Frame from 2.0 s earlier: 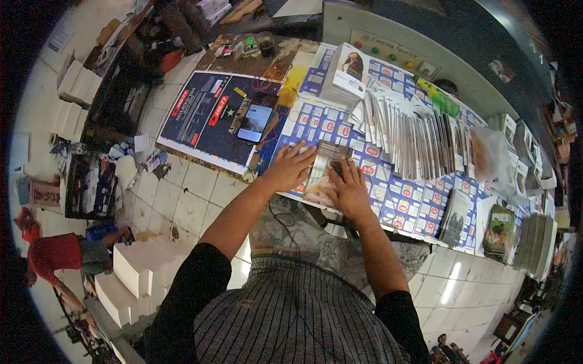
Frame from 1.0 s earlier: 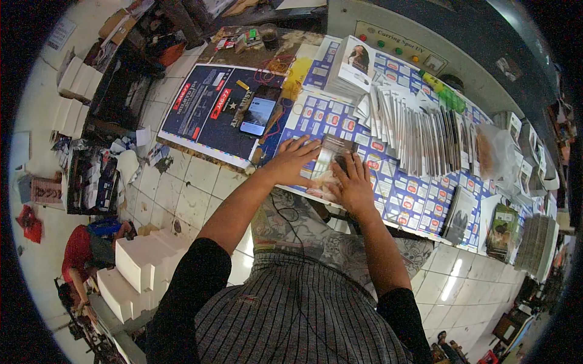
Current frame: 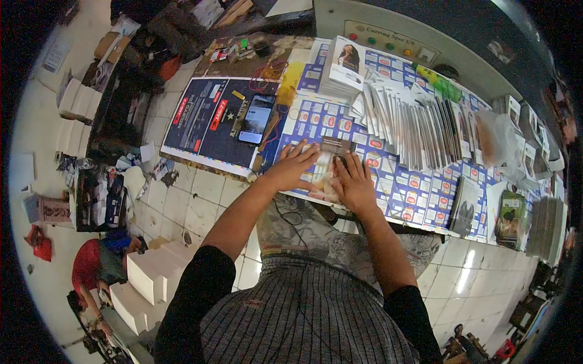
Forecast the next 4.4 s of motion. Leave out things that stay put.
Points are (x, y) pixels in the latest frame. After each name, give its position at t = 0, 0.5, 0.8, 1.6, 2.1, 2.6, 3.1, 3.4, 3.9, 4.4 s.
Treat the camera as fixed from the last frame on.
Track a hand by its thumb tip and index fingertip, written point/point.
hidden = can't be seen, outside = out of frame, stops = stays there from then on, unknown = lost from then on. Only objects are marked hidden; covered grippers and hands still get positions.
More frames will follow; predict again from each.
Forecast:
left hand: (312, 188)/(318, 149) (310, 187)/(317, 148) (310, 188)/(317, 149) (310, 187)/(318, 149) (307, 187)/(320, 150) (307, 188)/(318, 149) (306, 190)/(327, 157) (304, 187)/(336, 156) (299, 186)/(334, 156) (304, 186)/(340, 156)
right hand: (333, 179)/(338, 156) (332, 179)/(339, 156) (332, 178)/(340, 157) (331, 180)/(339, 156) (331, 179)/(340, 155) (332, 178)/(341, 155) (339, 159)/(351, 146) (356, 150)/(356, 147) (348, 162)/(355, 138) (368, 191)/(386, 170)

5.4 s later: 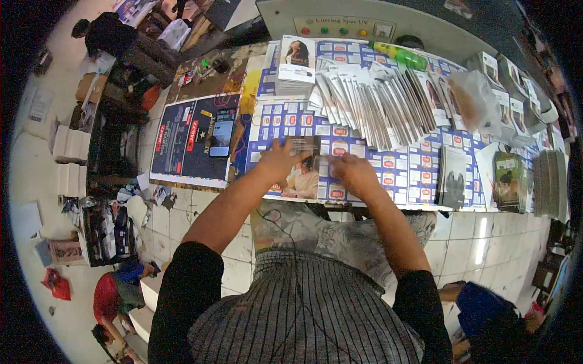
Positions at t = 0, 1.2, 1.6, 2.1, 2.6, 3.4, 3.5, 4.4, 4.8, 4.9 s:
folded glossy brochure: (302, 167) (444, 96) (449, 104) stops
folded glossy brochure: (453, 177) (453, 177) (452, 174) (449, 170) (306, 177) (320, 169) (320, 170) (305, 172) stops
left hand: (282, 188)/(310, 151) (293, 178)/(289, 152) (291, 176)/(288, 153) (305, 180)/(299, 158) (298, 181)/(307, 176) (311, 170)/(311, 149) (314, 173)/(316, 153) (290, 175)/(288, 153) (290, 176)/(290, 151) (292, 181)/(290, 151)
right hand: (334, 169)/(328, 152) (434, 110)/(439, 98) (451, 154)/(468, 156) (455, 180)/(457, 175) (327, 182)/(329, 164) (351, 171)/(355, 164) (351, 172)/(355, 164) (312, 177)/(316, 154) (301, 183)/(306, 158) (300, 184)/(306, 159)

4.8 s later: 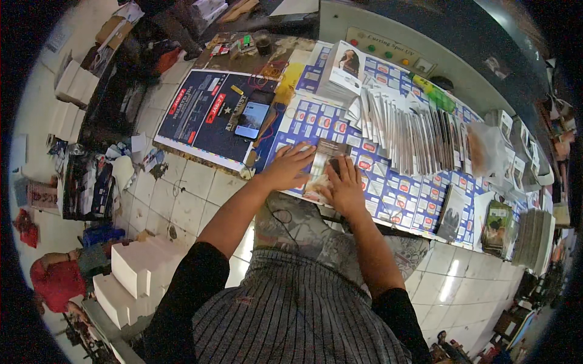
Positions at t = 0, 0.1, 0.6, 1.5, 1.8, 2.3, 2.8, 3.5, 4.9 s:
folded glossy brochure: (325, 170) (325, 171) (326, 170) (324, 170) (324, 171) (324, 171) (325, 172) (324, 172) (470, 147)
left hand: (306, 176)/(312, 151) (307, 180)/(313, 151) (306, 188)/(315, 151) unknown
right hand: (318, 185)/(328, 162) (317, 186)/(328, 162) (317, 186)/(328, 163) (324, 176)/(340, 155) (324, 175)/(339, 155) (326, 173)/(337, 155) (375, 192)/(388, 176) (367, 159)/(370, 143) (454, 156)/(463, 143)

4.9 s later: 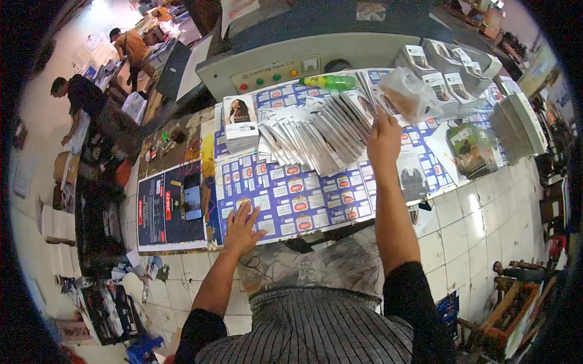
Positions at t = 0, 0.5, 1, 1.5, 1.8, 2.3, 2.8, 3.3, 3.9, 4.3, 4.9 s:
folded glossy brochure: (412, 177) (412, 177) (419, 174) (284, 209) (267, 218) (287, 204) (288, 202) (273, 208) stops
left hand: (265, 229)/(257, 206) (266, 227)/(258, 206) (266, 227)/(259, 206) (283, 221)/(289, 214) (251, 221)/(265, 214) (266, 213)/(255, 201) (290, 217)/(283, 196) (258, 217)/(252, 199) (257, 221)/(249, 196) (263, 231)/(256, 199) (263, 232)/(255, 200)
right hand: (371, 127)/(371, 110) (389, 126)/(399, 121) (434, 174)/(439, 172) (303, 210)/(301, 193) (282, 225)/(280, 214) (306, 203)/(311, 194) (307, 191)/(301, 194) (279, 212)/(277, 194) (268, 223)/(266, 199) stops

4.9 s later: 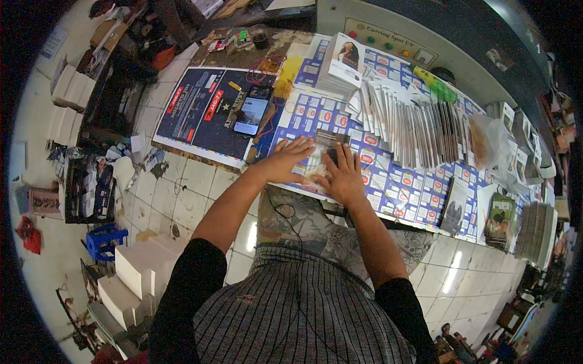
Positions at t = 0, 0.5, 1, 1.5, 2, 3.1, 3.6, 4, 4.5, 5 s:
folded glossy brochure: (323, 162) (323, 162) (321, 163) (324, 162) (324, 162) (322, 162) (321, 163) (316, 153) (466, 135) (468, 139)
left hand: (304, 180)/(313, 145) (303, 181)/(313, 147) (302, 180)/(312, 147) (302, 180)/(312, 146) (304, 183)/(314, 147) (300, 179)/(332, 153) (299, 180)/(326, 149) (297, 182)/(313, 152) (313, 174)/(313, 148) (311, 173)/(311, 148)
right hand: (316, 175)/(326, 149) (326, 165)/(334, 146) (325, 165)/(333, 145) (320, 167)/(333, 146) (323, 167)/(335, 146) (366, 157)/(369, 137) (371, 184)/(376, 166) (318, 169)/(327, 163) (457, 149)/(457, 141) (460, 156)/(472, 158)

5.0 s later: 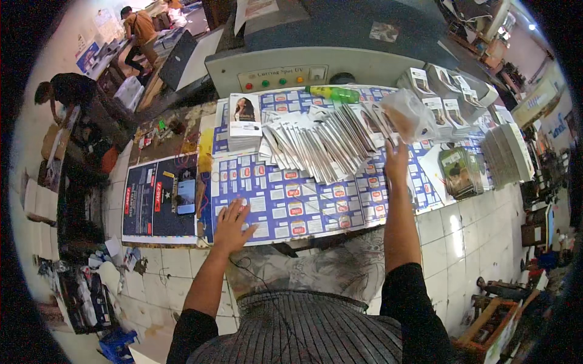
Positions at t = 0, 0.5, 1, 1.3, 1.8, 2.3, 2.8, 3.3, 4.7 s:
folded glossy brochure: (407, 182) (407, 192) (286, 216) (263, 220) (278, 210) (280, 207) (268, 210) (261, 211) (262, 210)
left hand: (255, 224)/(247, 204) (258, 223)/(250, 202) (283, 220)/(289, 214) (251, 219)/(264, 214) (256, 212)/(248, 193) (280, 220)/(279, 201) (261, 218)/(258, 198) (248, 216)/(248, 199) (255, 233)/(251, 202)
right hand: (382, 143)/(397, 137) (416, 189)/(420, 186) (301, 212)/(304, 194) (280, 227)/(279, 211) (300, 207)/(304, 198) (317, 189)/(300, 199) (280, 214)/(277, 198) (263, 226)/(261, 205) (263, 225)/(262, 204)

